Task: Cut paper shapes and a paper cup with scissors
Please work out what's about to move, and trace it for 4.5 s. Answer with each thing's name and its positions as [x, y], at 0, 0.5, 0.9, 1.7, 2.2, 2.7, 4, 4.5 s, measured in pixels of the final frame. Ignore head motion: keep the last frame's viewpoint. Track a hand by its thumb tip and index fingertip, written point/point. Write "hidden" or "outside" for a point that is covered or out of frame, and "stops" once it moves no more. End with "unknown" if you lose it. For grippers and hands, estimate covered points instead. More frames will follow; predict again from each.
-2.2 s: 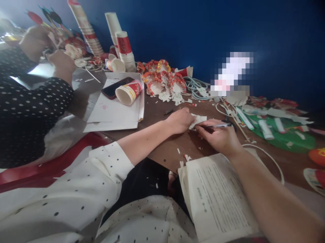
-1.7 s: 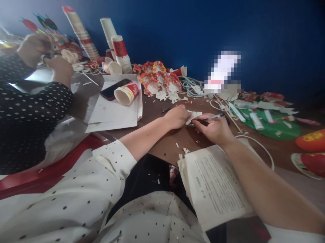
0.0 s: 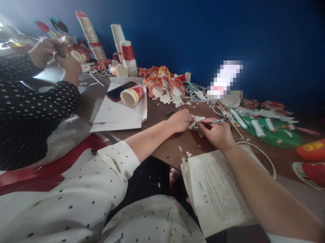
left hand: [189, 122]/[189, 126] [190, 123]/[189, 125] [189, 122]/[189, 125] [186, 123]/[189, 126] [187, 123]/[189, 125] [185, 122]/[189, 127] [189, 121]/[196, 118] [188, 121]/[196, 118]
right hand: [198, 122]/[197, 126] [197, 122]/[196, 125] [196, 122]/[194, 123] stops

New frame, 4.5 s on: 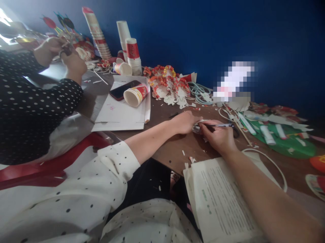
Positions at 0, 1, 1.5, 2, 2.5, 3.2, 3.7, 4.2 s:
black and silver pen: [218, 126] [213, 139] [214, 139] [213, 139] [214, 139] [222, 130] [217, 120] [217, 118]
left hand: [193, 124]/[201, 121] [189, 125]/[201, 118] [188, 126]/[202, 119] [196, 134]/[193, 132] [194, 132]/[194, 131] stops
right hand: [202, 124]/[199, 124] [205, 131]/[200, 125] [205, 131]/[201, 127] [205, 131]/[200, 127] [205, 130]/[200, 126] [208, 122]/[203, 118] [205, 119]/[202, 120] [203, 119]/[200, 121]

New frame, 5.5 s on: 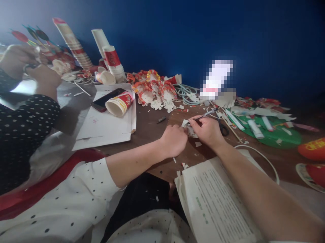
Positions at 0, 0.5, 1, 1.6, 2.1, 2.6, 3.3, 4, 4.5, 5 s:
black and silver pen: [202, 117] [202, 117] [202, 117] [207, 123] [204, 127] [209, 125] [218, 120] [213, 123] [221, 119] [208, 118]
right hand: [191, 120]/[188, 122] [192, 119]/[189, 122] [192, 119]/[190, 121] [194, 120]/[192, 117] [194, 124]/[191, 120] [195, 121]/[193, 119] [202, 118]/[200, 119] [199, 121]/[198, 121] [202, 117]/[200, 116] [194, 119]/[193, 121]

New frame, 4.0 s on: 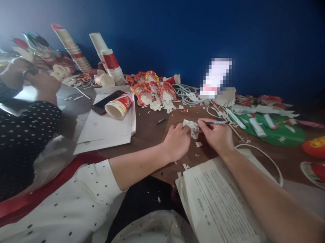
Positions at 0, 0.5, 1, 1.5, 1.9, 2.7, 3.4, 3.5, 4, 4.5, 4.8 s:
black and silver pen: [213, 122] [220, 118] [208, 118] [203, 118] [204, 118] [207, 117] [207, 117] [207, 117] [212, 126] [211, 122] [208, 121]
right hand: [199, 121]/[198, 121] [202, 117]/[200, 116] [194, 119]/[193, 122] [193, 119]/[192, 122] [193, 119]/[193, 121] [194, 117]/[194, 120] [196, 117]/[195, 119] [197, 116]/[196, 117] [198, 120]/[195, 117] [195, 121]/[193, 122] [193, 123]/[192, 125]

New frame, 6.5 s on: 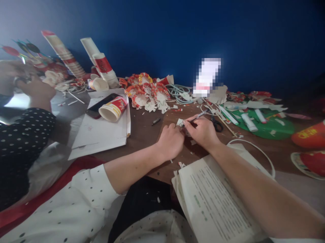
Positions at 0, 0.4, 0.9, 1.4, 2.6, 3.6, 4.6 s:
small white paper piece: [183, 126] [184, 126] [185, 127] [185, 126] [205, 102] [208, 103] [205, 103]
black and silver pen: [197, 117] [202, 118] [201, 123] [200, 125] [231, 119] [232, 116] [225, 118]
left hand: [180, 138]/[180, 136] [180, 137]/[181, 133] [179, 137]/[183, 132] [176, 126]/[179, 120] [189, 98]/[188, 98] [202, 108]/[200, 109] [203, 112]/[202, 109]
right hand: [185, 121]/[184, 123] [189, 119]/[187, 121] [194, 122]/[191, 119] [193, 122]/[191, 119] [212, 109]/[211, 106] [220, 107]/[220, 102] [214, 111]/[215, 105]

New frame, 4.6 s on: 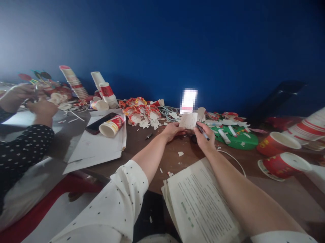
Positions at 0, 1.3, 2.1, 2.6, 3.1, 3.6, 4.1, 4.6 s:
small white paper piece: [188, 121] [183, 119] [181, 116] [180, 116] [179, 115] [177, 115] stops
black and silver pen: [203, 132] [202, 131] [188, 134] [173, 138] stops
black-handled scissors: [194, 138] [194, 138] [194, 138] [194, 138] [193, 138] [195, 123] [189, 128] [185, 130]
left hand: [187, 128]/[186, 126] [185, 126]/[184, 124] [183, 124]/[182, 123] [180, 122]/[180, 121] [181, 121]/[180, 121] [180, 119]/[178, 119] stops
right hand: [195, 127]/[196, 122] [192, 126]/[190, 122] [183, 133]/[189, 142] [200, 129]/[203, 132] [194, 136]/[194, 136] [198, 125]/[197, 125] [186, 130]/[187, 128] [181, 132]/[181, 131]

